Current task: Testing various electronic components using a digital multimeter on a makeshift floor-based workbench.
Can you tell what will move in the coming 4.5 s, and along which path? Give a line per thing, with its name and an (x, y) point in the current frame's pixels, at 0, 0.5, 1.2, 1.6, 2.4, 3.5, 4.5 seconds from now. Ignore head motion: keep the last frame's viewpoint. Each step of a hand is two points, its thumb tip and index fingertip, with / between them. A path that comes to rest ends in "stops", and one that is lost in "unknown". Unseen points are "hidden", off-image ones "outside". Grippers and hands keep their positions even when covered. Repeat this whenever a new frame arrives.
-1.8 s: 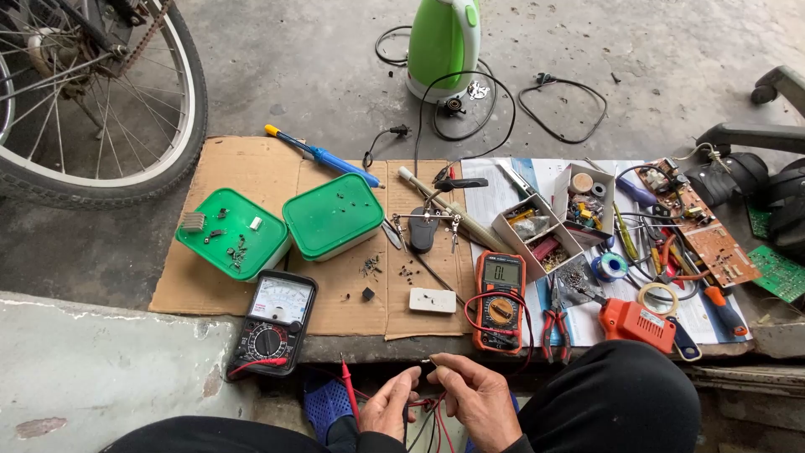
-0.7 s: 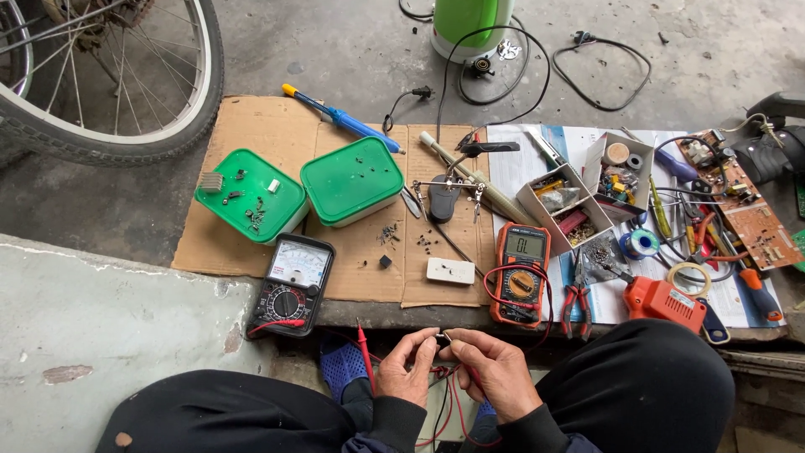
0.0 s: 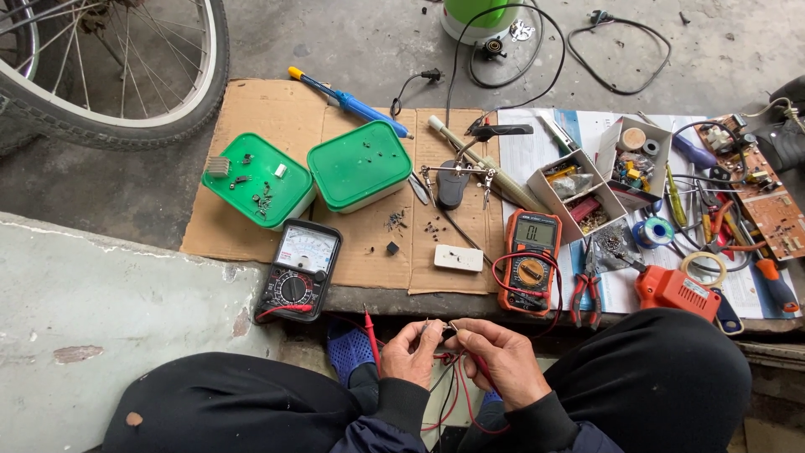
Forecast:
red test probe of the analog multimeter: (371, 336) (371, 336) (371, 336) (371, 336) (371, 336) (476, 303) (442, 319)
black test probe of the analog multimeter: hidden hidden hidden hidden (372, 369) (411, 318) (381, 339)
red test probe of the digital multimeter: (479, 362) (476, 358) (476, 339) (522, 310) (618, 252) stops
black test probe of the digital multimeter: (416, 341) (417, 341) (423, 339) (425, 358) (601, 231) stops
tiny electronic component with wire legs: (448, 328) (447, 328) (443, 327) (419, 309) (111, 281) (372, 292) (364, 291)
left hand: (436, 328)/(438, 328) (435, 328)/(438, 328) (435, 329)/(438, 334) (407, 315)/(415, 312) (86, 306)/(113, 283) (359, 293)/(360, 292) (365, 302)/(346, 278)
right hand: (468, 334)/(456, 325) (461, 327)/(453, 327) (455, 328)/(453, 331) (435, 350)/(427, 344) (510, 291)/(509, 286) (469, 352)/(456, 336) (443, 362)/(437, 347)

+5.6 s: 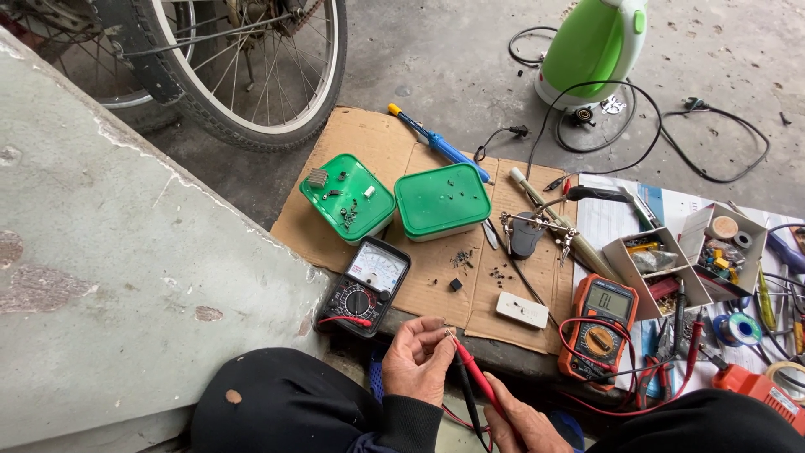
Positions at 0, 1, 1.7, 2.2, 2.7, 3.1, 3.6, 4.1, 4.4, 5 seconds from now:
right hand: (490, 415)/(488, 376) (487, 408)/(480, 394) unknown

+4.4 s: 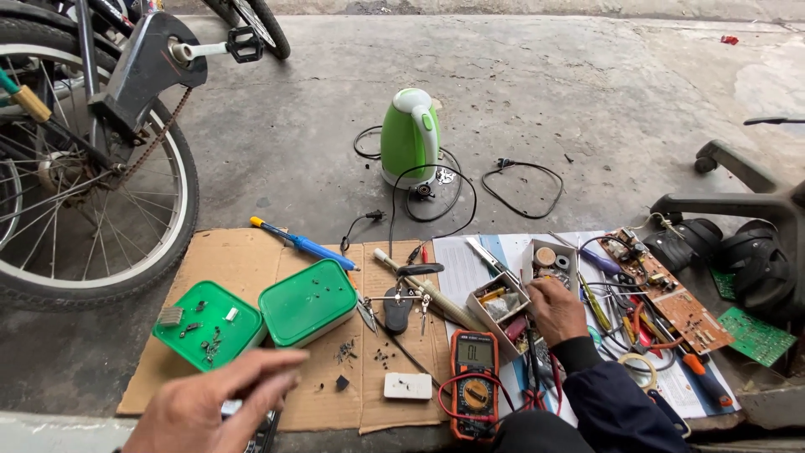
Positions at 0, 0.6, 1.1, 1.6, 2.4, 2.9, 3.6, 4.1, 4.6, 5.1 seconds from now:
tiny black transistor: hidden hidden hidden hidden hidden hidden (313, 338) (341, 431) (349, 439) (358, 444)
left hand: (284, 399)/(300, 365) (254, 374)/(204, 301) (338, 423)/(332, 398) (310, 290)/(307, 284) (311, 285)/(306, 288) (303, 280)/(298, 287) (308, 343)/(308, 341) (338, 438)/(339, 418) (341, 448)/(346, 424) outside/(363, 452)
right hand: (531, 291)/(529, 288) (514, 359)/(525, 291) (373, 372)/(380, 358) (386, 385)/(387, 366) (385, 401)/(381, 376) (388, 384)/(387, 362) (399, 297)/(391, 290) (373, 448)/(360, 440) outside/(358, 452) outside/(359, 451)

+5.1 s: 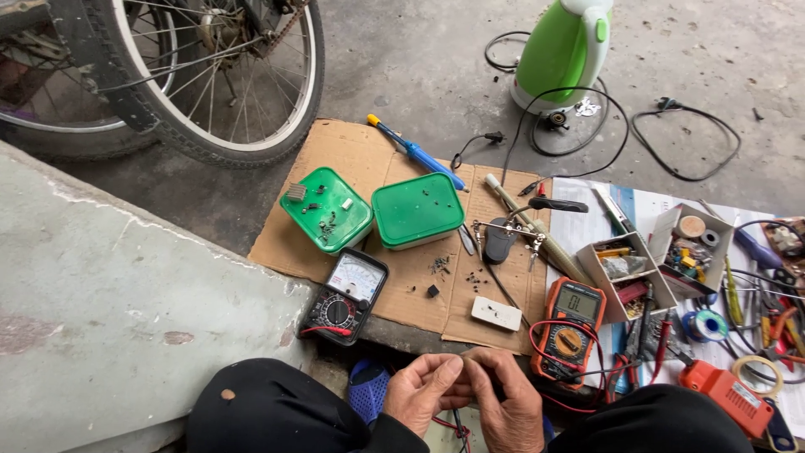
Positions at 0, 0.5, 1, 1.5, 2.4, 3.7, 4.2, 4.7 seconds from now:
red test probe of the analog multimeter: (417, 392) (417, 392) (417, 392) (417, 392) (417, 392) (443, 366) (428, 370) (415, 376)
black test probe of the analog multimeter: (458, 422) (458, 422) (458, 422) (458, 422) hidden (477, 404) (455, 406) (457, 377)
tiny black transistor: (462, 357) (459, 362) (459, 364) (458, 362) (324, 292) (399, 323) (392, 322) (401, 330)
left hand: (451, 365)/(459, 365) (452, 374)/(456, 375) (447, 377)/(453, 372) (448, 373)/(454, 372) (312, 307)/(316, 295) (388, 331)/(384, 325) (386, 335)/(379, 324) (405, 345)/(392, 322)
right hand: (469, 371)/(466, 364) (469, 375)/(465, 365) (464, 378)/(463, 372) (466, 374)/(463, 370) (450, 394)/(468, 393) (461, 414)/(450, 404) (444, 414)/(433, 408) (469, 387)/(463, 356)

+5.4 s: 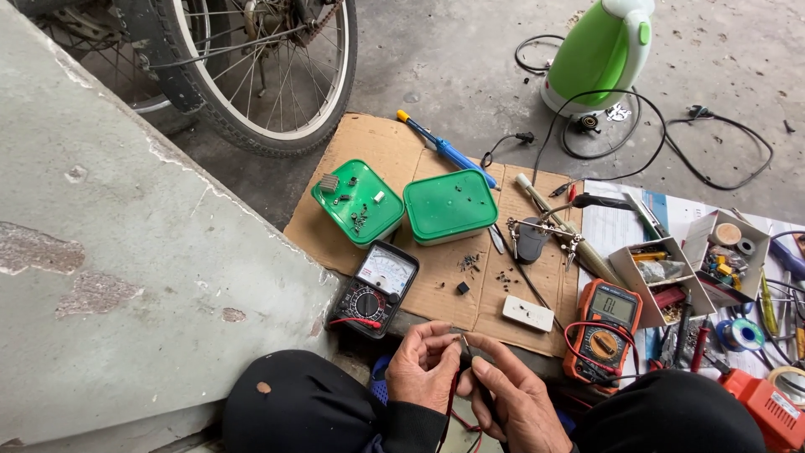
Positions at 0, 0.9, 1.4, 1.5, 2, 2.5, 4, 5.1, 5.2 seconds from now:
red test probe of the analog multimeter: (453, 385) (454, 398) (464, 400) (466, 398) (451, 389) (457, 401) stops
black test probe of the analog multimeter: (479, 380) (480, 381) (484, 381) (488, 379) (518, 390) (519, 379) (509, 397) stops
tiny black transistor: (458, 336) (462, 339) (463, 337) (464, 342) (474, 355) (492, 360) (485, 361) stops
left hand: (456, 353)/(447, 331) (460, 358)/(453, 335) (460, 354)/(454, 334) (461, 356)/(462, 341) (462, 352)/(467, 345) (473, 359)/(490, 356) (474, 370)/(477, 361) stops
right hand: (483, 364)/(467, 337) (484, 369)/(469, 344) (490, 363)/(474, 341) (493, 364)/(477, 340) (503, 391)/(486, 358) (521, 387)/(506, 361) (506, 382)/(496, 354) stops

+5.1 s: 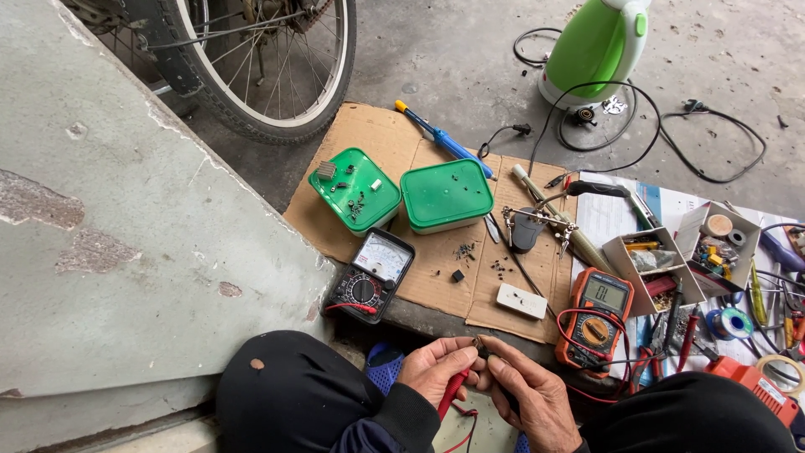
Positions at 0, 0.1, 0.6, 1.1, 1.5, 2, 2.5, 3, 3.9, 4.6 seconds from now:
red test probe of the analog multimeter: (452, 388) (451, 388) (454, 391) (456, 378) (459, 371) (463, 370) (462, 368) (463, 364) hidden hidden
black test probe of the analog multimeter: (501, 381) (501, 381) (502, 381) (519, 352) hidden hidden hidden hidden hidden hidden
tiny black transistor: (478, 344) (478, 344) (481, 346) (513, 314) (513, 295) (522, 298) (518, 298) (518, 298) hidden hidden
left hand: (468, 352)/(474, 345) (469, 353)/(475, 347) (471, 356)/(477, 350) (462, 342)/(467, 336) (464, 338)/(470, 337) stops
right hand: (500, 365)/(485, 342) (499, 365)/(484, 342) (500, 367)/(487, 343) (521, 333)/(516, 314) (519, 308)/(516, 293) (526, 307)/(527, 293) (487, 299)/(492, 288) (480, 307)/(488, 298) (469, 197)/(473, 189) (472, 194)/(469, 191)

